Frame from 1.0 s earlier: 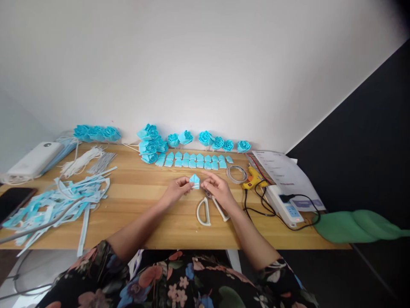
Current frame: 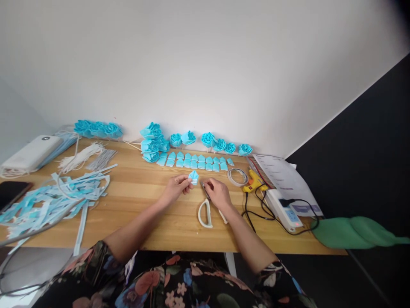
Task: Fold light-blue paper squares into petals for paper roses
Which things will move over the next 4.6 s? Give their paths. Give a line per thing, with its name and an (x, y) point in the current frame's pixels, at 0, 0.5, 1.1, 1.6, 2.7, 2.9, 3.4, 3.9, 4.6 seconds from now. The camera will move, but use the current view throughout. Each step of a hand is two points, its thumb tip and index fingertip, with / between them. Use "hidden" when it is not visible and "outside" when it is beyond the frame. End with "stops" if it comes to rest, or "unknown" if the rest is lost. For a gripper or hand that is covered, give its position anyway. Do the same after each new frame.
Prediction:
light-blue folded petal: (193, 177) (198, 189) (197, 196) (195, 193) (198, 186) (198, 186) (201, 182) stops
left hand: (194, 178)/(192, 184) (199, 186)/(196, 193) (198, 188)/(194, 198) (198, 186)/(194, 193) (198, 186)/(194, 190) (197, 186)/(194, 190) (197, 183)/(194, 190) (197, 187)/(194, 191) (200, 189)/(195, 192)
right hand: (206, 184)/(204, 185) (207, 185)/(203, 185) (201, 190)/(196, 190) (201, 189)/(196, 190) (203, 186)/(204, 190) (204, 185)/(203, 189) (203, 186)/(207, 192) (204, 185)/(204, 191) (203, 186)/(202, 191)

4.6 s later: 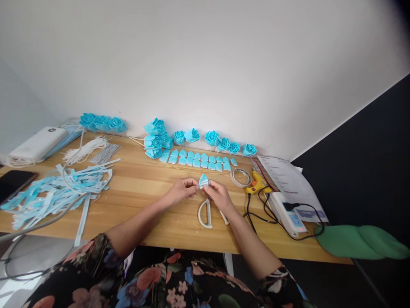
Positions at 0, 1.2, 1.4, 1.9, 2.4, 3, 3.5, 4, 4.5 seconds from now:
light-blue folded petal: (203, 181) (198, 181) (199, 181) (200, 180) (203, 181) (203, 182) (201, 182) (201, 183) (200, 191)
right hand: (205, 185)/(204, 190) (205, 188)/(202, 191) (206, 188)/(204, 191) (205, 187)/(202, 190) (205, 184)/(205, 172) (204, 186)/(203, 173) (207, 184)/(205, 172) (209, 183)/(205, 173) (206, 186)/(204, 185)

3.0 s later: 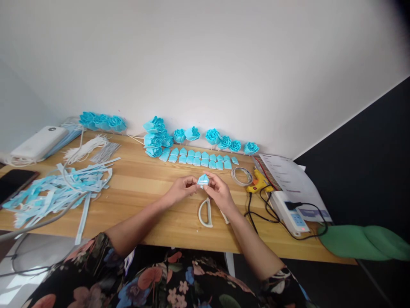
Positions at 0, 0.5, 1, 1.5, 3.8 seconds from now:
light-blue folded petal: (203, 181) (202, 181) (201, 182) (200, 190) (188, 175)
white-handled scissors: (211, 208) (211, 208) (211, 208) (211, 208) (218, 202)
left hand: (203, 186)/(197, 188) (201, 184)/(196, 189) (197, 180)/(195, 187) (198, 182)/(195, 189) (195, 268)/(205, 239)
right hand: (204, 185)/(203, 172) (208, 183)/(205, 171) (210, 182)/(206, 172) (206, 185)/(204, 184) (221, 210)/(217, 197)

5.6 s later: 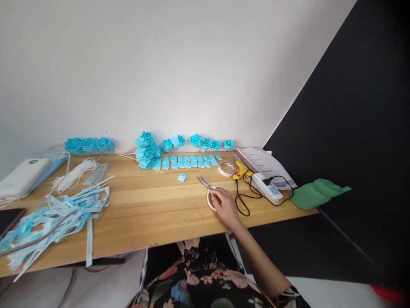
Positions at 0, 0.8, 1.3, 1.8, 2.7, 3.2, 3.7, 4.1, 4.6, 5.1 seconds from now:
thin white tape roll: (227, 169) (225, 167) (226, 165) (222, 172) (223, 171) (226, 166) (226, 164) (230, 160) (225, 166) (223, 161)
silver wire coil: (227, 169) (225, 168) (226, 166) (222, 173) (222, 172) (226, 167) (227, 163) (229, 162) (225, 167) (223, 162)
right hand: (215, 197)/(209, 192) (223, 171)/(223, 168) (225, 171)/(225, 172) (221, 177)/(221, 179) (220, 177)/(220, 178) (221, 167)/(223, 171) (227, 163)/(225, 164) (227, 163)/(224, 163) (221, 170)/(222, 172) (221, 166)/(221, 168)

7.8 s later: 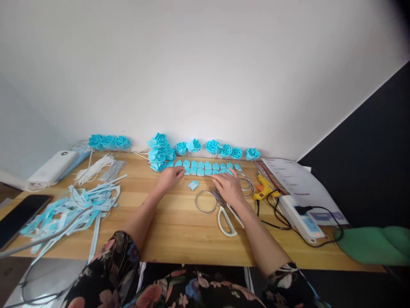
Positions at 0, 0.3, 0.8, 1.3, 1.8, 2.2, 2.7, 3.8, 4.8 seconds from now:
light-blue folded petal: (193, 185) (194, 185) (198, 182) (203, 186) (202, 191) (205, 187) (201, 184) (204, 180) (203, 182)
left hand: (183, 171)/(184, 174) (192, 183)/(188, 184) (195, 183)/(193, 183) (203, 186)/(201, 174) (203, 187)/(204, 176) (204, 187)/(202, 188) (198, 179)/(196, 184) (202, 185)/(202, 189) (199, 188)/(201, 187)
right hand: (215, 179)/(209, 178) (211, 182)/(206, 181) (207, 184)/(203, 176) (206, 186)/(203, 173) (205, 187)/(201, 177) (209, 182)/(206, 174) (207, 185)/(203, 175) (207, 183)/(208, 187) (205, 187)/(204, 190)

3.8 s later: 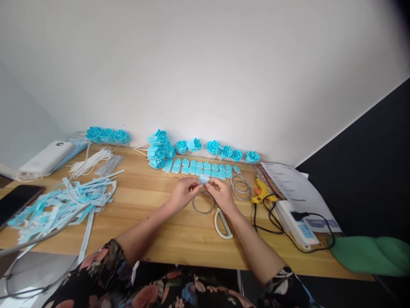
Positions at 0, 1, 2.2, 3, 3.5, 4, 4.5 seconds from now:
left hand: (201, 185)/(200, 189) (197, 188)/(200, 187) (202, 184)/(197, 187) (199, 183)/(196, 185) (201, 187)/(200, 185) (199, 186)/(202, 186) (192, 178)/(192, 181)

